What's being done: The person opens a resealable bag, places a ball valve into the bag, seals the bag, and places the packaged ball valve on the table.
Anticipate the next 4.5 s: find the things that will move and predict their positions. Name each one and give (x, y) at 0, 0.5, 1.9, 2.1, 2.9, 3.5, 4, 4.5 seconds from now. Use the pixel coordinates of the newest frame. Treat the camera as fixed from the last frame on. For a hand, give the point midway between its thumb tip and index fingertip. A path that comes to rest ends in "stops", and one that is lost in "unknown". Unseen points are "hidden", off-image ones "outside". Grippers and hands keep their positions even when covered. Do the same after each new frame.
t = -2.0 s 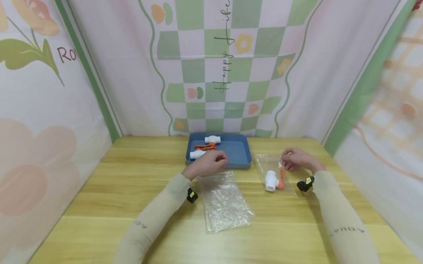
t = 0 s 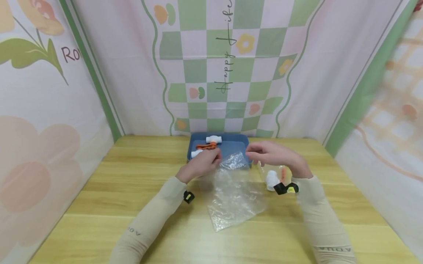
clear resealable bag: (238, 183) (234, 154) (232, 146) (232, 146) (235, 145) (238, 149) stops
left hand: (230, 161) (238, 147) (245, 151) (246, 153) (243, 152) (245, 153) (245, 153) (243, 156)
right hand: (255, 157) (245, 151) (244, 148) (245, 149) (247, 152) (246, 151) (249, 152) (254, 149)

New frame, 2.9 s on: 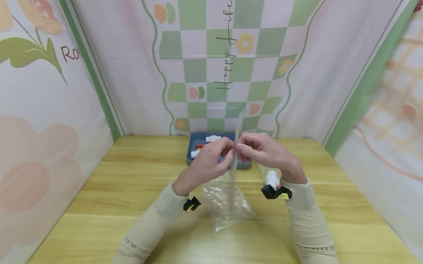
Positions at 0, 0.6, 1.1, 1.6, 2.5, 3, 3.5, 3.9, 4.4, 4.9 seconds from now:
left hand: (243, 151) (245, 152) (245, 153) (244, 156) (244, 155) (239, 154) (227, 154) (216, 148) (214, 151) (220, 152)
right hand: (247, 152) (246, 151) (249, 152) (254, 149) (255, 149) (258, 150) (260, 150) (263, 150) (262, 148) (260, 143)

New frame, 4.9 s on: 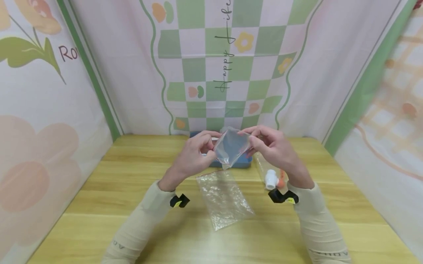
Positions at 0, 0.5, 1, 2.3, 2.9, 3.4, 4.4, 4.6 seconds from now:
left hand: (219, 152) (220, 146) (223, 153) (224, 159) (217, 152) (215, 144) (219, 146) (217, 147)
right hand: (259, 143) (239, 151) (240, 150) (242, 152) (245, 149) (249, 149) stops

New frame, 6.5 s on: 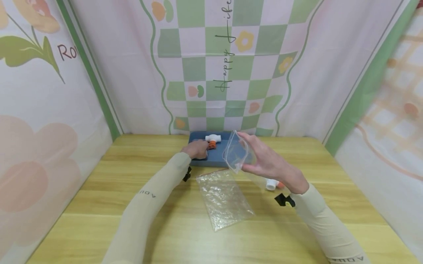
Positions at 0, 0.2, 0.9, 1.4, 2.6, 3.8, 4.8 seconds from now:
clear resealable bag: (237, 152) (236, 152) (236, 152) (235, 151) (235, 152) (241, 161) (241, 167)
white ball valve with orange handle: (203, 151) (204, 150) (204, 149) (205, 142) (215, 129) (231, 139) (237, 143)
left hand: (214, 153) (213, 153) (215, 149) (217, 140) (224, 127) (240, 140) (248, 146)

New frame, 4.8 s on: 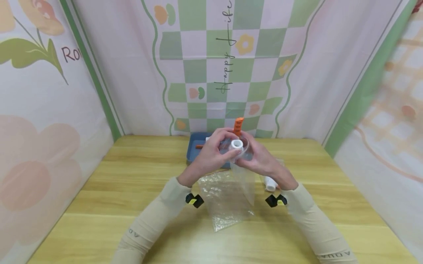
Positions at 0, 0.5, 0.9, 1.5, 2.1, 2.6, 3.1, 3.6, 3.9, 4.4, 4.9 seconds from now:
clear resealable bag: (241, 167) (240, 167) (238, 168) (239, 174) (239, 167) (233, 157) (224, 149) (223, 150) (230, 161) (233, 163) (230, 159)
white ball valve with orange handle: (237, 143) (237, 143) (236, 142) (238, 151) (239, 156) (234, 168) (218, 164) (222, 165) (238, 175) (237, 178) (225, 172)
left hand: (248, 146) (232, 129) (238, 133) (238, 139) (234, 131) (234, 129) (226, 125) (222, 127) (219, 134) (221, 136) (224, 133)
right hand: (242, 146) (246, 144) (244, 146) (245, 149) (252, 145) (256, 141) (250, 153) (256, 153) (262, 147) (263, 148) (268, 150)

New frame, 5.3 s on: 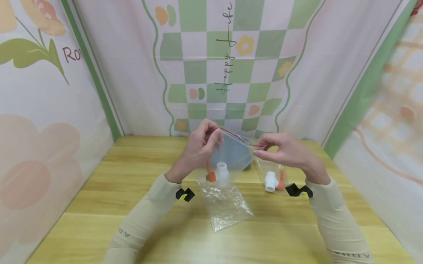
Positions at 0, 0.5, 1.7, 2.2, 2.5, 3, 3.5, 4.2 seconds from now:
clear resealable bag: (226, 161) (226, 162) (225, 166) (226, 166) (228, 169) (226, 169) (225, 170) (222, 170)
white ball valve with orange handle: (218, 174) (217, 175) (217, 181) (219, 182) (223, 184) (219, 184) (218, 183) (214, 185)
left hand: (229, 132) (231, 136) (232, 143) (232, 144) (234, 147) (234, 147) (231, 147) (228, 149)
right hand: (264, 153) (244, 143) (238, 148) (237, 149) (237, 150) stops

